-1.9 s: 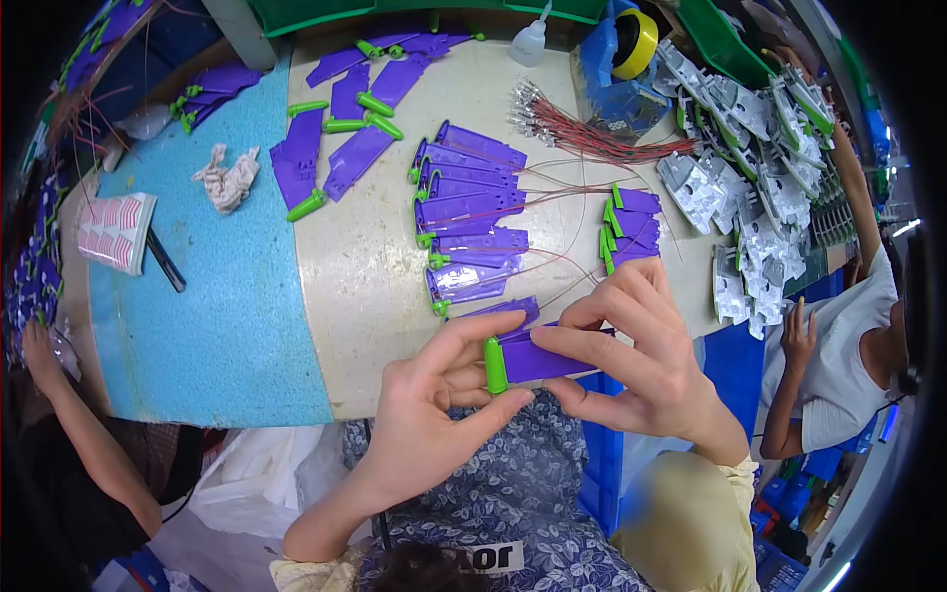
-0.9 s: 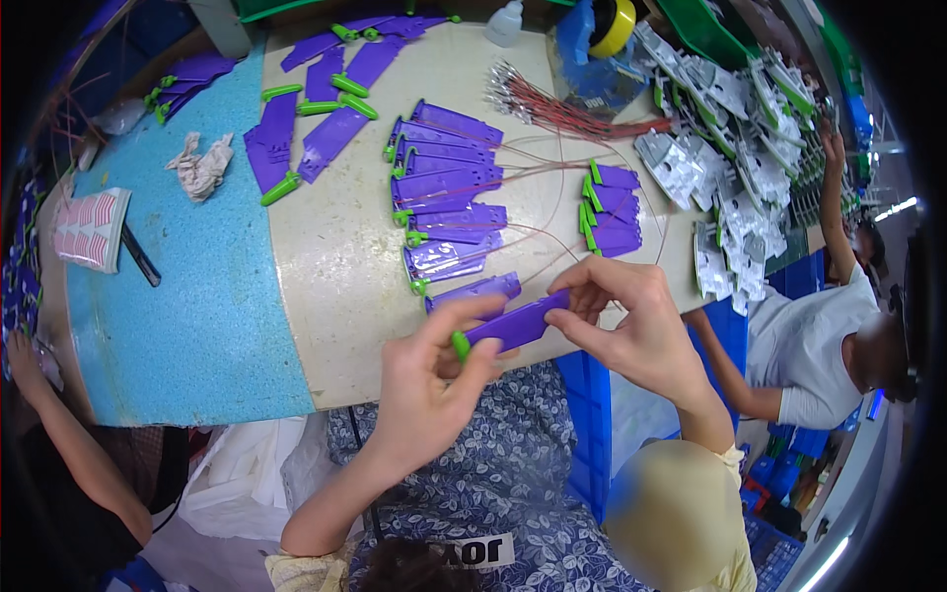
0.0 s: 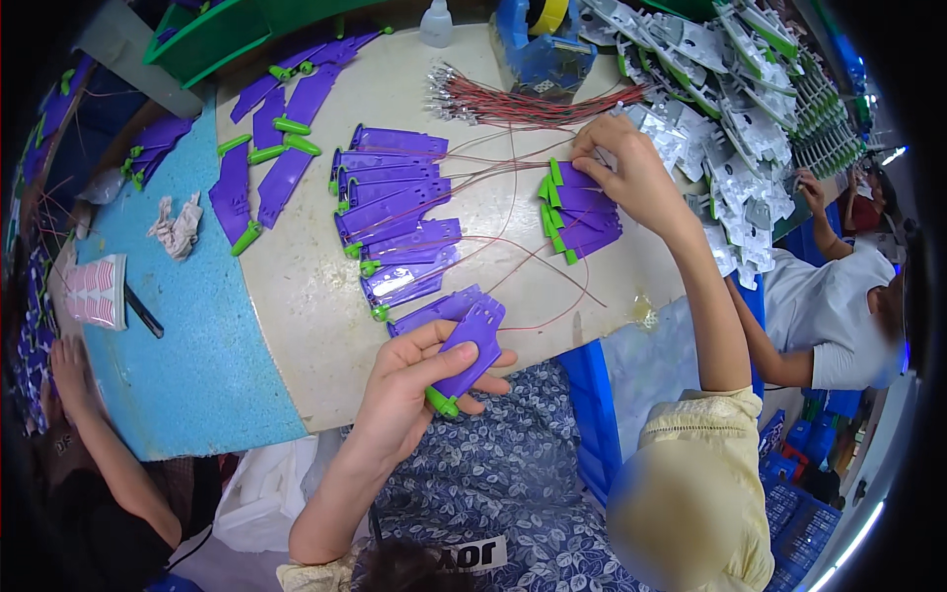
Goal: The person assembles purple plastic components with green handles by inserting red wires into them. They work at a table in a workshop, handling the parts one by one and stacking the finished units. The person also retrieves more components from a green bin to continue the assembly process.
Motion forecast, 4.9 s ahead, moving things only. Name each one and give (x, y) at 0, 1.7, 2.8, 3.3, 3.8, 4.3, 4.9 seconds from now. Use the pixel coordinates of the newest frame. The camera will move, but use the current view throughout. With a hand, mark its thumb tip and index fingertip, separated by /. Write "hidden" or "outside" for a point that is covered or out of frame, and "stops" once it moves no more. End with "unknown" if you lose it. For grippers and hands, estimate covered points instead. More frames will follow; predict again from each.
purple wired wing with green tip: (432, 312) (471, 362) (402, 334) (398, 351) (337, 349) (362, 340) hidden
purple wired wing with green tip: (408, 280) (408, 280) (408, 280) (408, 280) (419, 329) (410, 337) (412, 354)
small purple cover with green tip: (577, 175) (463, 366) hidden hidden hidden hidden hidden
small purple cover with green tip: hidden (577, 186) (583, 172) (390, 286) (407, 327) (400, 337) (395, 382)
left hand: (471, 339)/(487, 326) (464, 367)/(457, 337) (397, 363)/(392, 337) (382, 378)/(379, 362) (354, 376)/(343, 351) (397, 349)/(378, 318) (418, 348)/(432, 357)
right hand: (583, 167)/(581, 153) (496, 349)/(503, 328) (597, 178)/(598, 167) (428, 306)/(407, 286) (403, 343)/(412, 308) (447, 338)/(457, 307) (462, 398)/(451, 387)

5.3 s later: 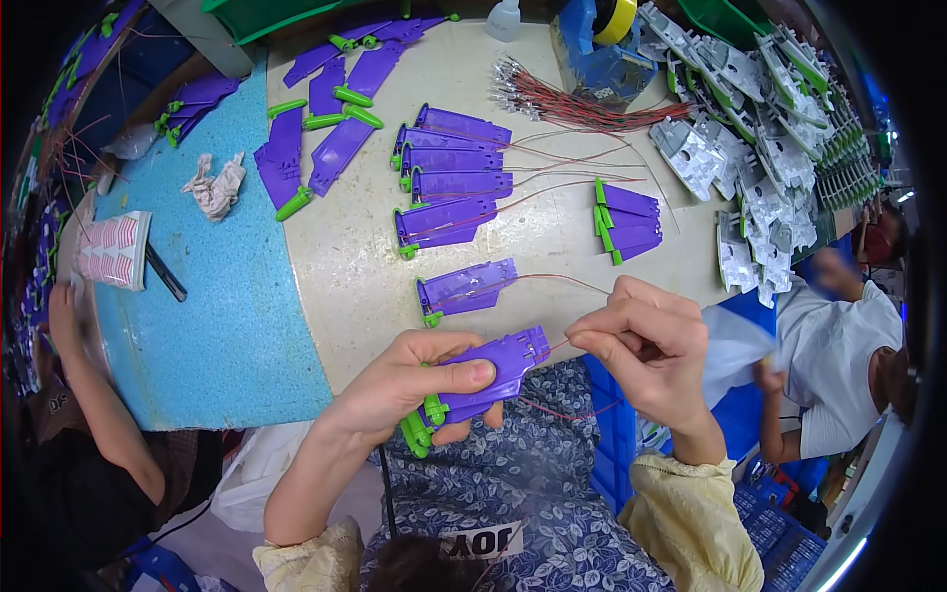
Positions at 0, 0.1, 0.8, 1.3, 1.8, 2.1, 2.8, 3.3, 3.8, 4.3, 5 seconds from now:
purple wired wing with green tip: (493, 370) (494, 371) (450, 391) (460, 350) (469, 308) (464, 320) hidden hidden hidden hidden hidden
purple wired wing with green tip: (468, 289) (468, 289) (468, 289) (468, 289) (500, 316) (502, 327) (431, 282) (442, 360) (445, 327) (451, 284) hidden
purple wired wing with green tip: (447, 222) (447, 222) (447, 222) (447, 222) (447, 222) (447, 222) (447, 222) (447, 222) (447, 222) (489, 292) (454, 303)
small purple cover with green tip: (632, 219) (632, 219) (570, 251) (450, 296) (487, 314) (494, 330) hidden hidden hidden hidden hidden
small purple cover with green tip: (629, 200) (629, 200) (629, 200) (629, 200) (629, 200) (629, 200) (629, 200) (534, 237) (448, 269) (488, 289) (444, 332)
stack of purple and green wings: (465, 388) (466, 389) (445, 394) (456, 353) (464, 314) (455, 333) (424, 288) (438, 364) (443, 331) (450, 289) (440, 326)
left hand: (494, 365)/(504, 375) (498, 366)/(508, 378) (448, 407)/(441, 386) (428, 373)/(421, 355) (484, 328)/(467, 294) (486, 348)/(477, 308) (451, 292)/(442, 285) (427, 379)/(423, 357) (424, 356)/(417, 339) (468, 310)/(447, 274) (473, 306)/(474, 309)
right hand: (574, 339)/(576, 329) (575, 343)/(577, 331) (593, 252)/(589, 233) (465, 312)/(463, 277) (485, 328)/(512, 287) (526, 322)/(538, 304) (618, 224)/(619, 210) (560, 229)/(554, 202) (458, 279)/(450, 247) (473, 313)/(500, 270) (566, 288)/(561, 243)

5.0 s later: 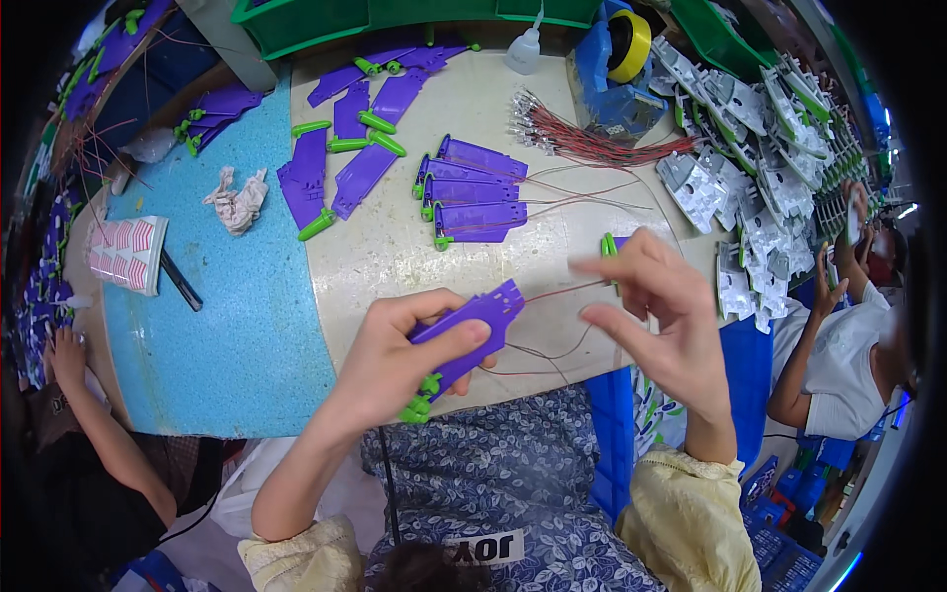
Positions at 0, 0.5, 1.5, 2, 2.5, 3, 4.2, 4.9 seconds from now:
purple wired wing with green tip: (473, 329) (465, 340) (464, 353) (468, 317) (462, 300) hidden hidden hidden
purple wired wing with green tip: (481, 221) (481, 221) (481, 221) (481, 221) (505, 306) (508, 322) (464, 339) (413, 288)
purple wired wing with green tip: (473, 194) (473, 194) (473, 194) (473, 194) (473, 194) (473, 194) (473, 194) (489, 274)
small purple cover with green tip: (621, 244) (611, 245) (591, 247) (471, 275) (488, 304) (508, 325) hidden hidden
small purple cover with green tip: hidden hidden hidden (644, 265) (644, 265) (644, 265) hidden (489, 274)
stack of purple and green wings: (459, 349) (445, 364) (455, 359) (466, 325) (462, 309) (500, 327) (458, 341) (407, 291)
left hand: (491, 333)/(491, 335) (466, 328)/(480, 343) (449, 373)/(445, 355) (444, 343)/(436, 319) (483, 325)/(465, 290) (520, 339)/(513, 325) (447, 354)/(444, 333) (427, 306)/(420, 275)
right hand: (577, 318)/(576, 278) (573, 294)/(577, 278) (601, 253)/(598, 232) (479, 276)/(476, 252) (488, 320)/(510, 294) (569, 296)/(577, 278) (578, 267)/(569, 239) (470, 291)/(491, 254)

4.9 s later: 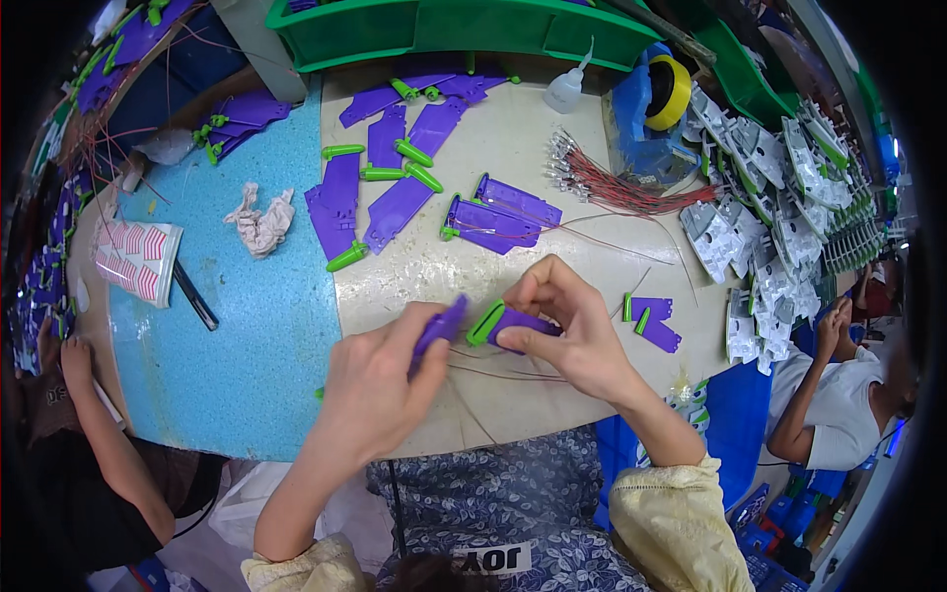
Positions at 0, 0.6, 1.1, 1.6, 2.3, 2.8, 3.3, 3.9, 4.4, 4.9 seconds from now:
purple wired wing with green tip: (522, 329) (527, 367) (494, 369) (483, 352) (491, 401) hidden hidden hidden hidden hidden
purple wired wing with green tip: (494, 226) (494, 226) (494, 226) (494, 226) (494, 226) (494, 226) (526, 346) (515, 368) (493, 379) (476, 359)
purple wired wing with green tip: (519, 203) (519, 203) (519, 203) (519, 203) (519, 203) (519, 203) (519, 203) (519, 203) (519, 203) (522, 300)
small purple cover with green tip: (518, 324) (520, 367) (474, 390) (469, 373) hidden hidden hidden hidden hidden hidden
small purple cover with green tip: (658, 332) (658, 332) (658, 332) (658, 332) (643, 330) (512, 312) (527, 346) (526, 380) (497, 415) hidden
stack of purple and green wings: (435, 334) (484, 373) (471, 384) (463, 367) (425, 399) (405, 372) (490, 343) (514, 380) (488, 402) (421, 365)
left hand: (455, 351)/(449, 319) (505, 384)/(501, 347) (502, 360)/(499, 364) (483, 337)/(477, 343) (465, 415)/(462, 397) (472, 379)/(473, 366) (510, 364)/(500, 326) (526, 391)/(524, 360) (508, 369)/(506, 380) (468, 371)/(466, 356)
right hand: (497, 337)/(519, 302) (548, 362)/(557, 343) (565, 389)/(572, 388) (535, 368)/(540, 372) (635, 340)/(639, 324) (513, 308)/(512, 286) (504, 364)/(537, 328) (560, 360)/(572, 341) (540, 411)/(552, 398) (606, 311)/(621, 272)

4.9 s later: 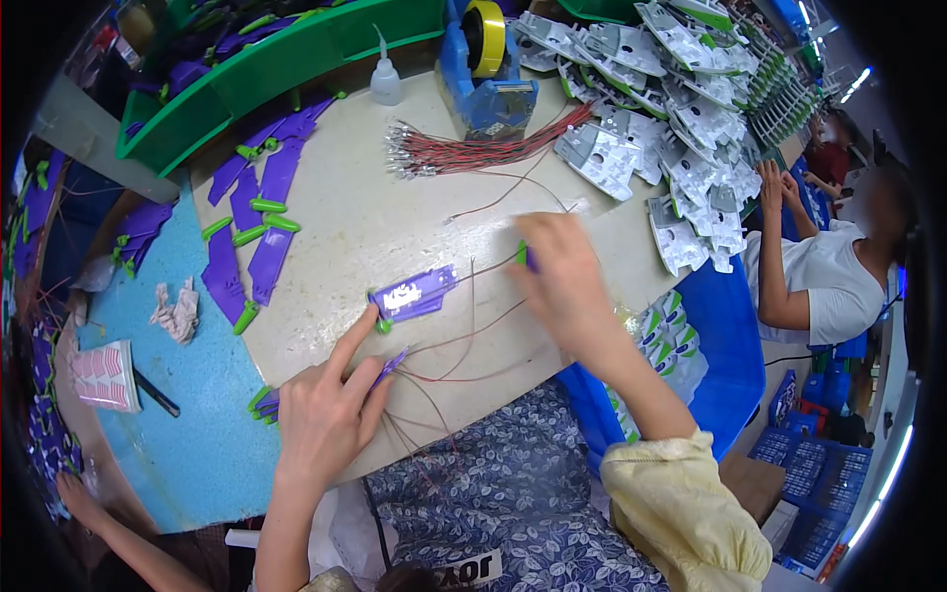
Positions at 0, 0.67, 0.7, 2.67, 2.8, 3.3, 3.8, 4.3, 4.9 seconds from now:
purple wired wing with green tip: (414, 296) (420, 321) (420, 321) (440, 382) (441, 379) (481, 269) hidden hidden hidden
small purple cover with green tip: (530, 258) (412, 313) (412, 314) (440, 403) (444, 401) (475, 278) hidden hidden hidden
stack of purple and green wings: (333, 388) (333, 405) (332, 405) (384, 297) (384, 297) (380, 295) (371, 356) (385, 370) (422, 370)
left hand: (383, 380)/(374, 367) (408, 391)/(394, 369) (408, 391)/(396, 370) (446, 375)/(452, 374) (445, 375)/(448, 372) (362, 340)/(325, 243) (367, 406)/(345, 347) (375, 411)/(344, 362) (332, 200)/(377, 174)
right hand: (509, 275)/(507, 231) (414, 305)/(402, 288) (417, 309)/(407, 290) (485, 405)/(490, 402) (490, 402)/(490, 396) (497, 264)/(475, 230) (422, 341)/(383, 283) (438, 362)/(383, 327) (471, 370)/(417, 340)

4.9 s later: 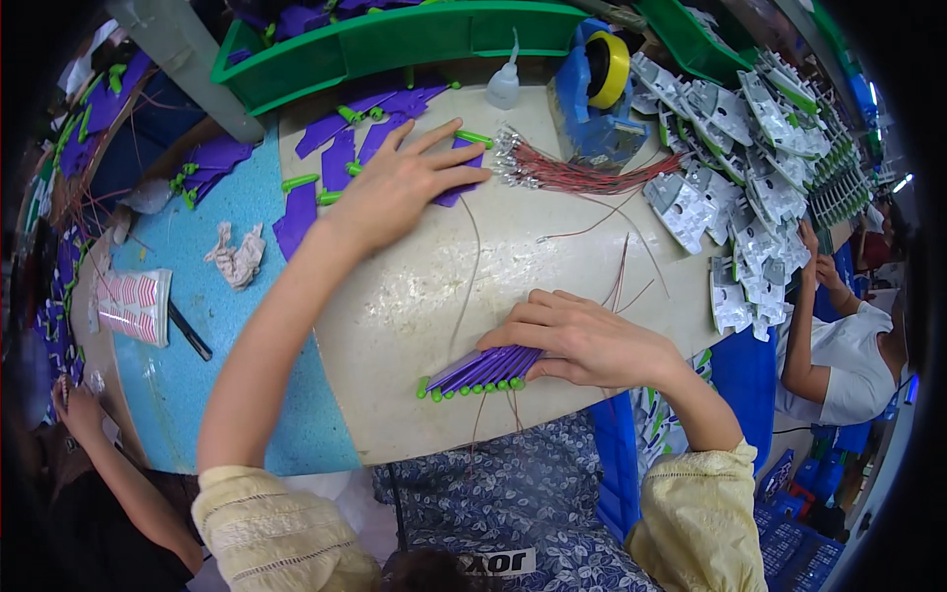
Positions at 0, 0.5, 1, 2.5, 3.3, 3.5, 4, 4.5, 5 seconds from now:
stack of purple and green wings: (482, 370) (491, 349) (473, 324) (242, 276) (125, 109) (125, 109) (117, 130) hidden hidden
brown tray of purple wings: (104, 118) (104, 118) (104, 118) (104, 118) (104, 118) (104, 118) (94, 150) hidden hidden
left hand: (432, 186)/(481, 173) (465, 205)/(480, 185) (456, 361)/(455, 300) (312, 322)/(245, 240) (52, 160)/(42, 172) (79, 231)/(91, 223) (90, 245)/(94, 220) unknown
right hand: (531, 380)/(490, 341) (539, 367)/(501, 321) (524, 333)/(483, 271) (440, 293)/(436, 226) (482, 270)/(480, 265) stops

